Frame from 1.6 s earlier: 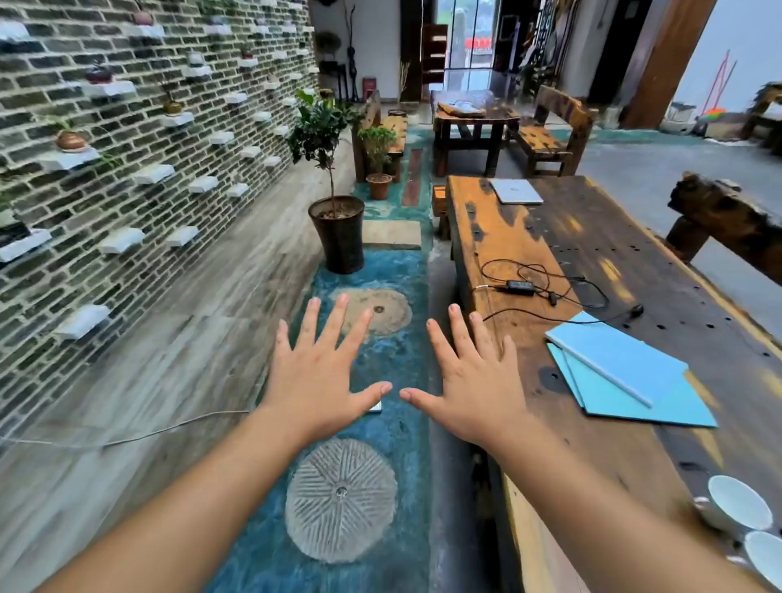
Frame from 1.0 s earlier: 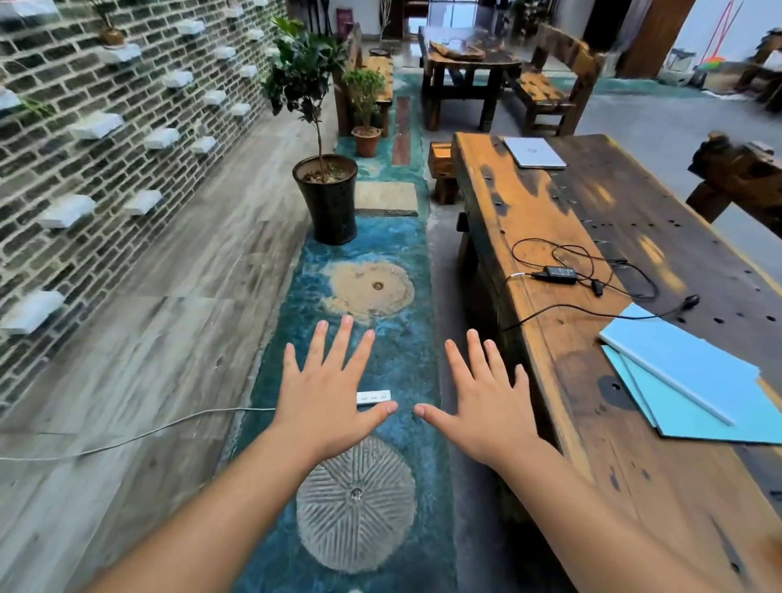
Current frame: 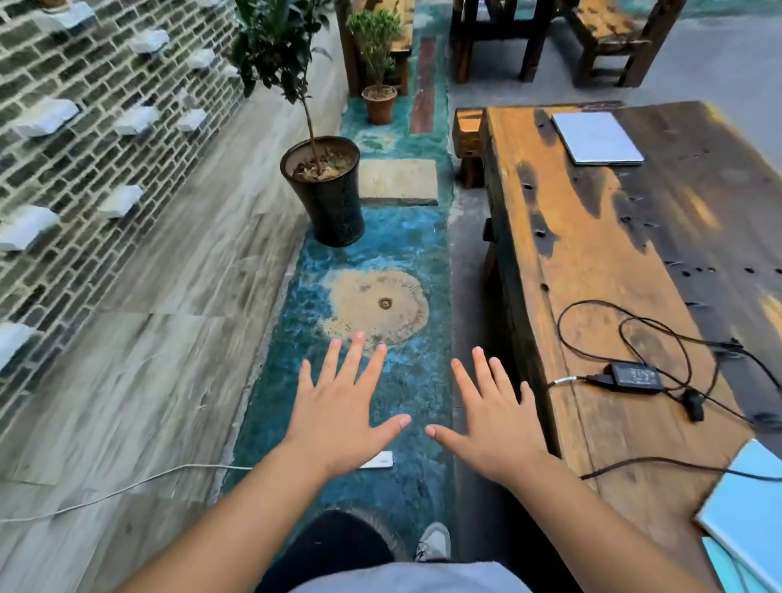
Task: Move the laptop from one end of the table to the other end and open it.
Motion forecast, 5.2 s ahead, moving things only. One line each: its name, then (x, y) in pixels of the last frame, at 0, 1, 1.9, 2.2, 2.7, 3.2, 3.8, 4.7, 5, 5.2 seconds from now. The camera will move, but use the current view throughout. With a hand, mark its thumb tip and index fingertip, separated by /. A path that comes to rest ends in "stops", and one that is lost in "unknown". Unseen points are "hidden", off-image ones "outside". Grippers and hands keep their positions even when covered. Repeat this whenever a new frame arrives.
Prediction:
left hand: (406, 412)/(380, 339) (377, 174)/(371, 149) (418, 98)/(411, 84) (432, 82)/(430, 72) (454, 53)/(466, 47) (483, 61)/(507, 58) (508, 78)/(534, 76) (570, 87)/(586, 88) (584, 100)/(594, 101) (588, 108)/(589, 111)
right hand: (427, 422)/(458, 356) (392, 191)/(412, 168) (429, 114)/(440, 103) (441, 99)/(456, 93) (457, 72)/(482, 74) (484, 75)/(512, 84) (505, 97)/(535, 109) (563, 107)/(591, 116) (590, 121)/(616, 135) (603, 133)/(623, 152)

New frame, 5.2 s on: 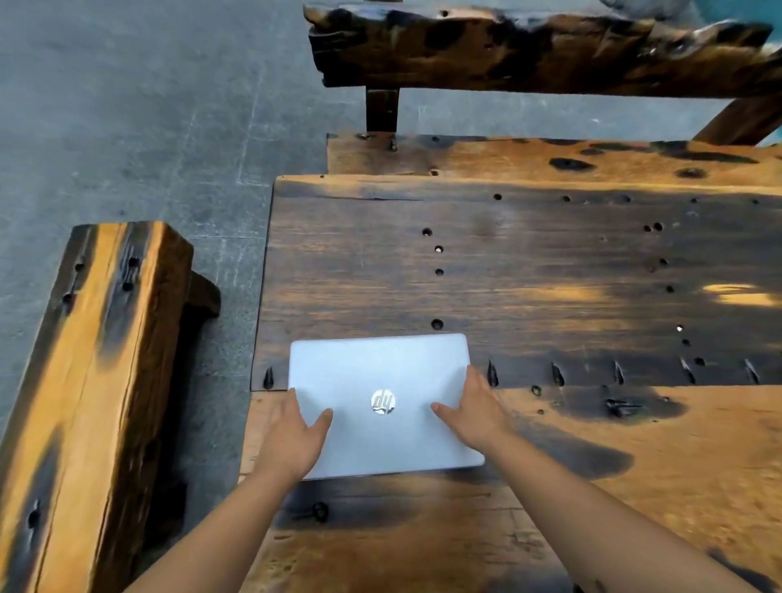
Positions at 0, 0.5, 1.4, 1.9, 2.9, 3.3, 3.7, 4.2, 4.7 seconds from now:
silver HP laptop: (384, 403) (385, 407) (405, 464) outside outside outside outside outside outside
left hand: (328, 409)/(301, 391) (318, 369)/(294, 391) (323, 456)/(310, 424) outside/(299, 551) outside outside outside outside outside
right hand: (431, 402)/(465, 369) (438, 369)/(457, 381) (486, 450)/(485, 426) outside/(554, 574) outside outside outside unknown

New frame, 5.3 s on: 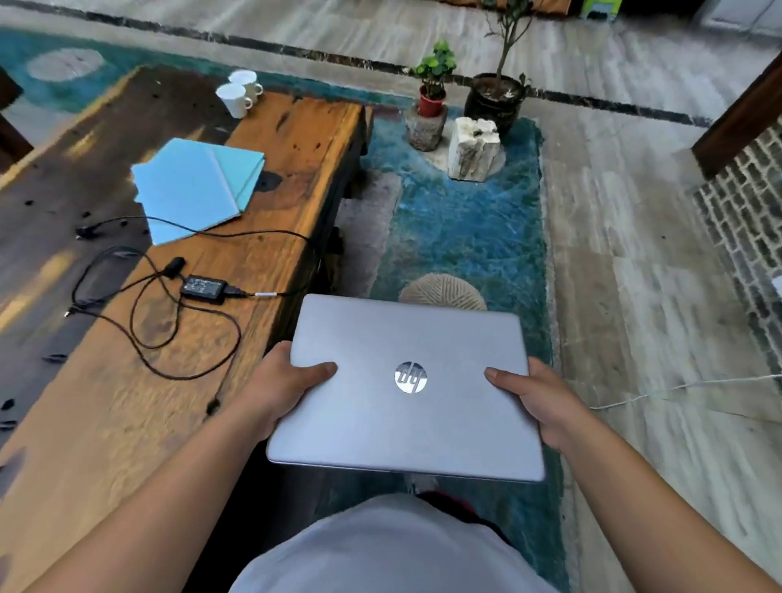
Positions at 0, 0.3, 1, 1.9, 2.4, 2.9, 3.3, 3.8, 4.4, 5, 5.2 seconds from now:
silver HP laptop: (409, 384) (367, 339) (163, 499) (69, 454) (32, 446) (32, 444) (36, 447) (43, 447) (40, 446) (23, 445) (21, 445)
left hand: (335, 364)/(329, 356) (293, 350)/(281, 335) outside outside outside outside outside outside outside outside outside
right hand: (484, 373)/(490, 364) (425, 304)/(421, 298) (190, 407)/(186, 398) (92, 380)/(92, 377) (57, 379)/(59, 374) (52, 384)/(74, 368) (58, 385)/(84, 360) (67, 385)/(91, 361) (79, 383)/(91, 360) (103, 383)/(123, 372) (103, 386)/(122, 374)

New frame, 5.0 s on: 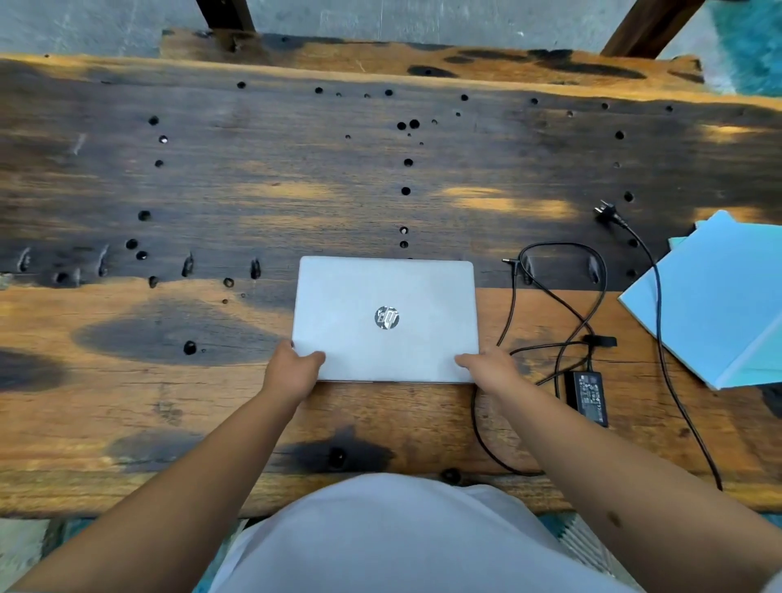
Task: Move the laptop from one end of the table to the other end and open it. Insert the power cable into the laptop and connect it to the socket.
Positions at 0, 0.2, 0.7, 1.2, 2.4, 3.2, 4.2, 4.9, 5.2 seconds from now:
silver HP laptop: (386, 319) (386, 318) (388, 316) (388, 316) (388, 314) (384, 274) (383, 264) stops
left hand: (320, 351)/(302, 343) (309, 346)/(298, 344) (297, 347)/(295, 345) (272, 371)/(286, 375) (363, 377)/(366, 386) (365, 378)/(368, 398) (392, 353)/(370, 315) (447, 412)/(419, 333) (440, 402)/(422, 325)
right hand: (454, 355)/(466, 353) (451, 361)/(464, 357) (404, 377)/(387, 359) (389, 373)/(392, 365) (400, 361)/(412, 360) (394, 143)/(403, 145) (431, 337)/(447, 283) (442, 425)/(476, 346) (450, 407)/(494, 342)

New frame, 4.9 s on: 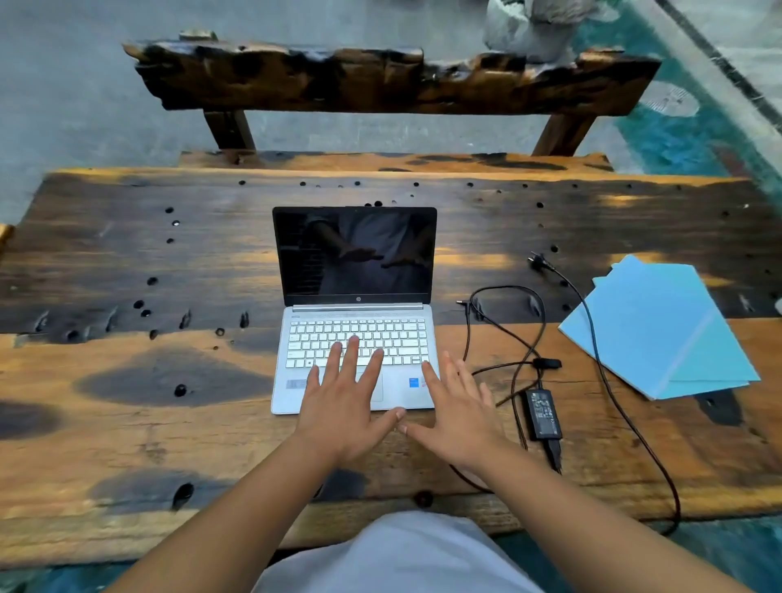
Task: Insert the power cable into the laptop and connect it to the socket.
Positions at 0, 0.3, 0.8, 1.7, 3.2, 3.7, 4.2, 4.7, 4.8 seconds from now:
black power cable with adapter: (540, 403) (540, 403) (540, 403) (538, 416) (529, 423) (531, 426) (539, 418) stops
left hand: (400, 405)/(376, 345) (396, 400)/(380, 341) (432, 377)/(415, 329) (435, 335)/(423, 312) (430, 334)/(418, 311) (429, 334)/(419, 312) (445, 335)/(429, 305) (517, 362)/(491, 312) (529, 374)/(501, 320)
right hand: (399, 422)/(427, 358) (406, 408)/(443, 355) (452, 376)/(479, 341) (462, 312)/(469, 309) (435, 311)/(434, 313) (434, 312)/(433, 314) (457, 326)/(458, 306) (527, 362)/(544, 324) (542, 375)/(559, 334)

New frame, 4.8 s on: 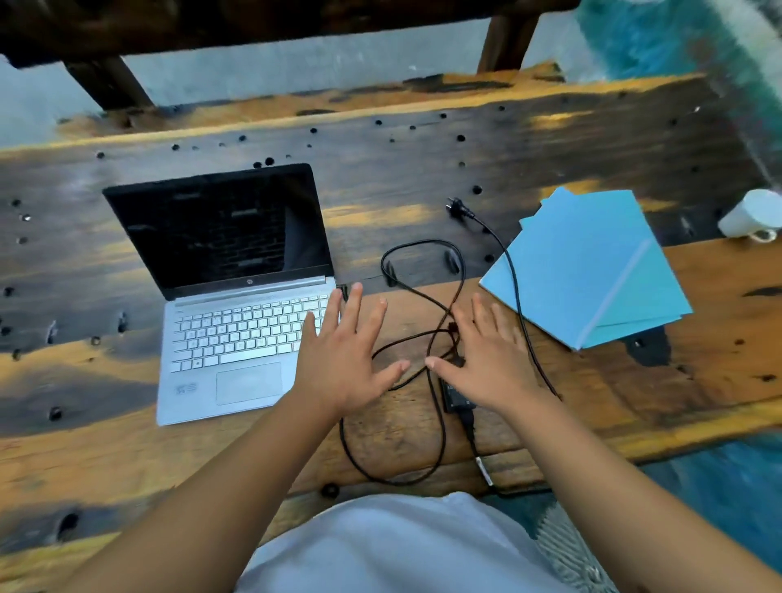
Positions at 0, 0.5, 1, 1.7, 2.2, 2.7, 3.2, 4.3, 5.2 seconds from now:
black power cable with adapter: (455, 391) (455, 391) (455, 391) (448, 389) (467, 373) (494, 450) (461, 464) (482, 484) (431, 575)
left hand: (407, 357)/(380, 295) (452, 365)/(423, 302) (513, 275)/(484, 241) (488, 219)/(492, 218) (524, 236)/(531, 247) (587, 401)/(582, 410) outside outside (482, 591)/(475, 592)
right hand: (427, 354)/(454, 300) (484, 367)/(512, 313) (512, 278)/(526, 270) (507, 254)/(498, 261) (548, 299)/(537, 304) (565, 427)/(547, 436) outside outside outside

